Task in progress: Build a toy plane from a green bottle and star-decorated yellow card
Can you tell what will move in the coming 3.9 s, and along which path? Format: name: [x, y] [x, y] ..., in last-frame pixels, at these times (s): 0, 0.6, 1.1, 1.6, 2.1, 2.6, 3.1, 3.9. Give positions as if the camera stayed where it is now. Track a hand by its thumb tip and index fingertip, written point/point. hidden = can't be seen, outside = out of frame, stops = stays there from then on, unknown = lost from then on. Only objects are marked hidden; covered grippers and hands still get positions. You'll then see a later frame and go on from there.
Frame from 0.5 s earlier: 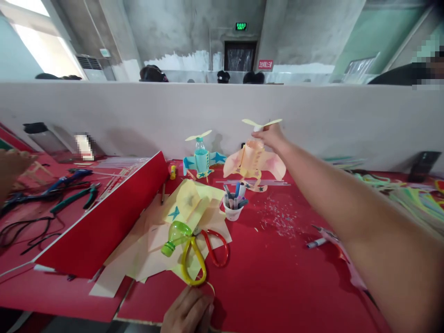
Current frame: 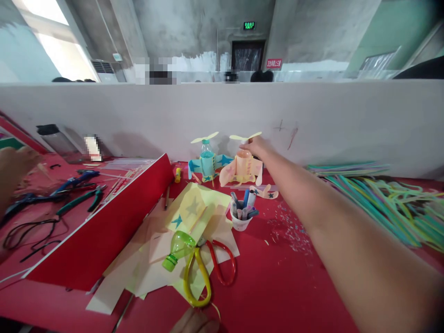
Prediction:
green bottle plane with yellow star wings: [192, 228] [192, 228] [191, 223] [206, 312] [283, 322] [288, 315] [284, 310] outside
small peach card tail piece: [267, 193] [267, 193] [267, 193] [267, 193] [267, 193] [267, 193] [267, 193] outside
right hand: [242, 147]/[245, 145] [263, 154]/[270, 150] outside/[332, 303] outside/[307, 330] outside [367, 325]/[352, 293] unknown

